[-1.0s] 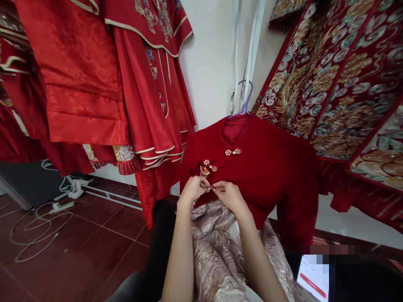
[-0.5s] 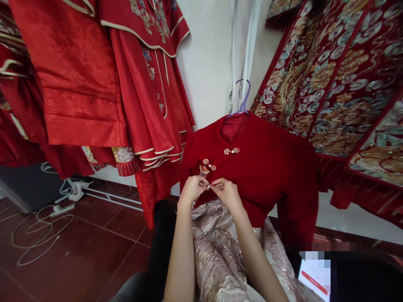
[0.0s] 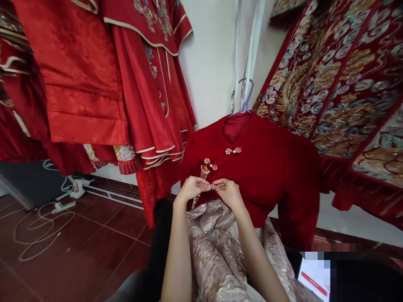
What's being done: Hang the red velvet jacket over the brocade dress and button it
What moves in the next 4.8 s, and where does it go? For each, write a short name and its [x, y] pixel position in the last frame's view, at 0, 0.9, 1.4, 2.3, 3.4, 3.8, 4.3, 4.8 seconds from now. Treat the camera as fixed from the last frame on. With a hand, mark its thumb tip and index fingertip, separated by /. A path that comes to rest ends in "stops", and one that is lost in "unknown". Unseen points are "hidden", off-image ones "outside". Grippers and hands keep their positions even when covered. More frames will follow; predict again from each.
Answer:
red velvet jacket: [244, 170] [244, 170] [247, 171] [248, 172] [261, 173] [258, 171] [255, 171] [253, 144]
left hand: [211, 190]/[211, 187] [209, 186]/[208, 185] [210, 167]/[213, 166] [210, 162]/[216, 164] [238, 152]/[238, 154] [237, 150]/[235, 151] [208, 144]/[212, 126] [188, 138]/[192, 131]
right hand: [216, 187]/[213, 185] [213, 186]/[212, 184] [231, 198]/[226, 196] [230, 205]/[227, 202] [247, 199]/[241, 196] [258, 175]/[255, 174] [242, 146]/[266, 124] [308, 151]/[300, 131]

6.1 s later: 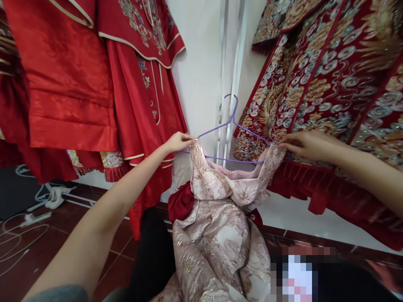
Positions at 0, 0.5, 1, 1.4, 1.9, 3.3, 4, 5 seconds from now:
pale pink brocade dress: [219, 229] [221, 231] [220, 241] [222, 240] [221, 241] [219, 237] [221, 232] [225, 232]
left hand: [194, 141]/[197, 140] [185, 142]/[181, 144] [191, 174]/[188, 175] [202, 169]/[201, 169] [199, 169]/[197, 168] [201, 158]/[204, 158] [175, 149]/[175, 152] [193, 138]/[192, 140]
right hand: [282, 147]/[280, 145] [284, 149]/[286, 148] [287, 215]/[289, 220] [287, 196]/[289, 199] [304, 172]/[310, 173] [249, 135]/[252, 134] [254, 136]/[251, 133] [282, 150]/[279, 142]

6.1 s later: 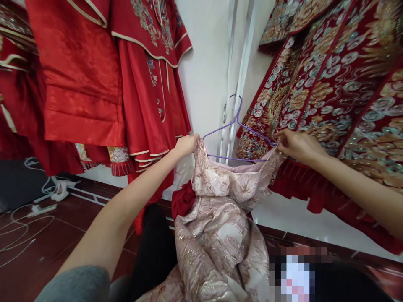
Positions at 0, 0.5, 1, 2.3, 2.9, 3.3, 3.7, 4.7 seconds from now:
red velvet jacket: [183, 200] [183, 200] [183, 200] [273, 218] [284, 209] [284, 200] [281, 198] [242, 152]
left hand: [196, 141]/[197, 141] [197, 140]/[197, 141] [184, 144]/[183, 144] [183, 186]/[182, 186] [186, 158]/[183, 162] [188, 151]/[188, 157] [188, 155]/[185, 153] [196, 145]/[192, 140]
right hand: [280, 144]/[276, 137] [271, 139]/[270, 132] [277, 148]/[277, 138] unknown

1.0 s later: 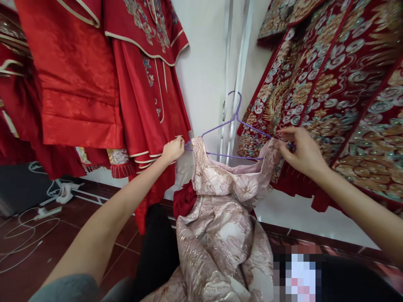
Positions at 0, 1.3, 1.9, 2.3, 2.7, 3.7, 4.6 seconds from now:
red velvet jacket: [184, 200] [276, 216] [287, 207] [287, 199] [284, 196] [242, 150] [244, 181]
pale pink brocade dress: [222, 226] [220, 243] stops
left hand: [183, 143]/[183, 143] [184, 185]/[183, 185] [186, 157]/[183, 162] [188, 151]/[188, 156] [188, 155]/[185, 153] [195, 144]/[192, 139] [225, 153]/[228, 146]

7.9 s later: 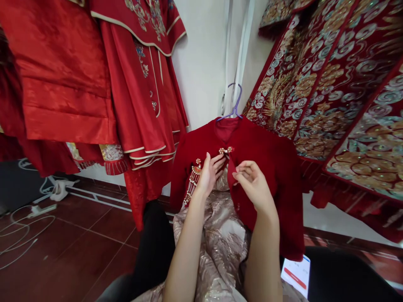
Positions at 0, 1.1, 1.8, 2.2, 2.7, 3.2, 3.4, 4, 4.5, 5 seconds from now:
left hand: [208, 153]/[226, 155] [207, 171]/[197, 163] [201, 164]/[201, 164] [202, 166]/[200, 163] [199, 167]/[199, 164] [200, 167]/[199, 164] [200, 167]/[199, 164] [197, 184]/[186, 173] [192, 186]/[192, 179] [193, 187]/[195, 182]
right hand: [232, 174]/[238, 169] [209, 177]/[212, 171] [208, 170]/[208, 167] [206, 165]/[206, 163] [204, 165]/[205, 163] [205, 164]/[204, 162] [204, 165]/[204, 163] [224, 183]/[222, 182] [216, 192]/[216, 189] [209, 196]/[207, 193]

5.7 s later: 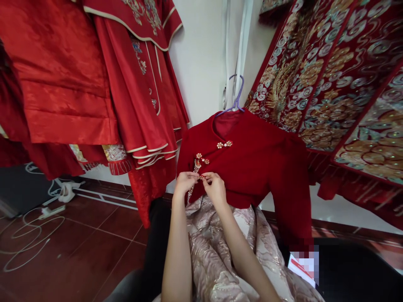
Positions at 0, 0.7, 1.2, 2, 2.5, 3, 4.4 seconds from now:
left hand: [199, 178]/[200, 176] [199, 176]/[199, 175] [200, 178]/[200, 175] [191, 173]/[193, 169] [197, 176]/[199, 175] [201, 177]/[201, 176] [202, 180]/[201, 177]
right hand: [205, 179]/[203, 176] [204, 177]/[202, 174] [204, 178]/[203, 175] [207, 173]/[204, 171] [224, 162]/[222, 159] [219, 169]/[217, 166] [207, 180]/[205, 178]

